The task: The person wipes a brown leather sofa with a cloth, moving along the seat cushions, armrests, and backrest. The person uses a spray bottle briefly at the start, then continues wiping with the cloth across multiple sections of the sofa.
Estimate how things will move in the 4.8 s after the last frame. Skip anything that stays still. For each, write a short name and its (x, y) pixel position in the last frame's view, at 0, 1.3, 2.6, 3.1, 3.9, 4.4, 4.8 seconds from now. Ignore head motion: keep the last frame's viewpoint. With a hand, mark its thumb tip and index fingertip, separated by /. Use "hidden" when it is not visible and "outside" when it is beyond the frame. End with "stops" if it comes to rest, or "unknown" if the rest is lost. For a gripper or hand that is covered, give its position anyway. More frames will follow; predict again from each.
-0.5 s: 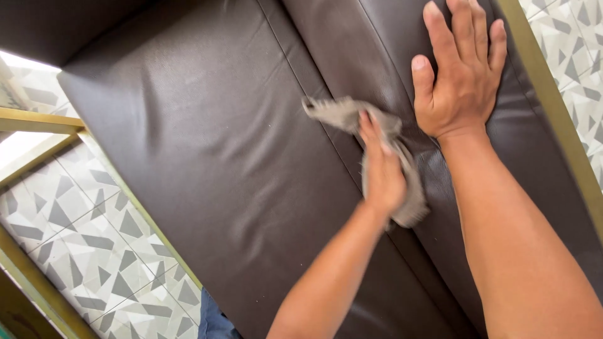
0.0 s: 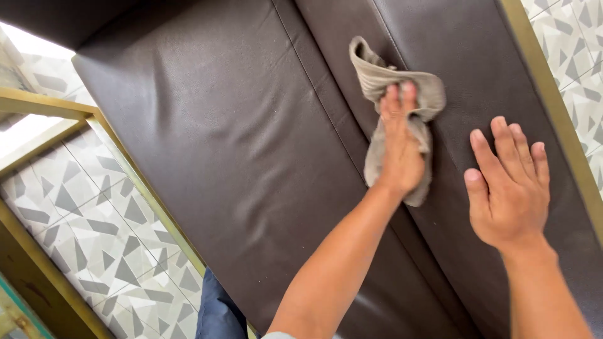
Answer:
beige cleaning cloth: (398, 113) (422, 198) (441, 203) (457, 244) (472, 272) (472, 281) (444, 263)
left hand: (415, 132)/(410, 92) (447, 202)/(425, 178) (474, 229)/(445, 182) (493, 263)/(464, 222) (513, 297)/(485, 256) (511, 302)/(478, 258) (472, 275)/(448, 249)
right hand: (472, 165)/(475, 128) (467, 166)/(479, 128) (509, 220)/(502, 179) (552, 233)/(552, 194) (543, 234)/(550, 194) (551, 237)/(549, 207) (582, 298)/(579, 258)

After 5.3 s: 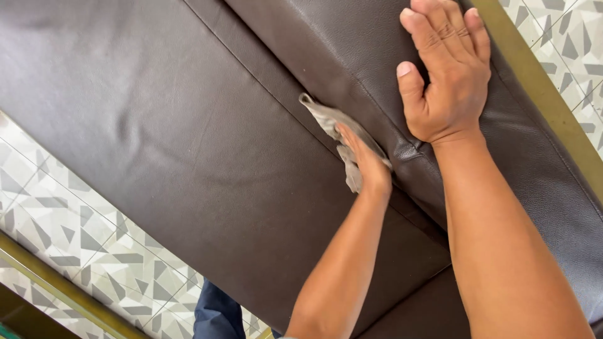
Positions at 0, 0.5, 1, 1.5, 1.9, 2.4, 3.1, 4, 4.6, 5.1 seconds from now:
beige cleaning cloth: (343, 137) (343, 141) (351, 142) (376, 158) (417, 214) (430, 213) (451, 249) (440, 226) (478, 279) (423, 249)
left hand: (353, 136)/(338, 126) (373, 144)/(343, 138) (362, 146)/(348, 144) (397, 170)/(371, 152) (423, 202)/(439, 178) (436, 203)/(456, 183) (451, 217)/(477, 216) (458, 240)/(432, 209) (492, 277)/(472, 249) (332, 215)/(319, 184)
right hand: (405, 62)/(403, 13) (412, 62)/(411, 13) (412, 66)/(413, 16) (419, 67)/(414, 17) (490, 208)/(490, 165) (513, 212)/(524, 165) (503, 214)/(515, 164) (549, 282)/(563, 238) (547, 275)/(566, 233) (423, 257)/(448, 263)

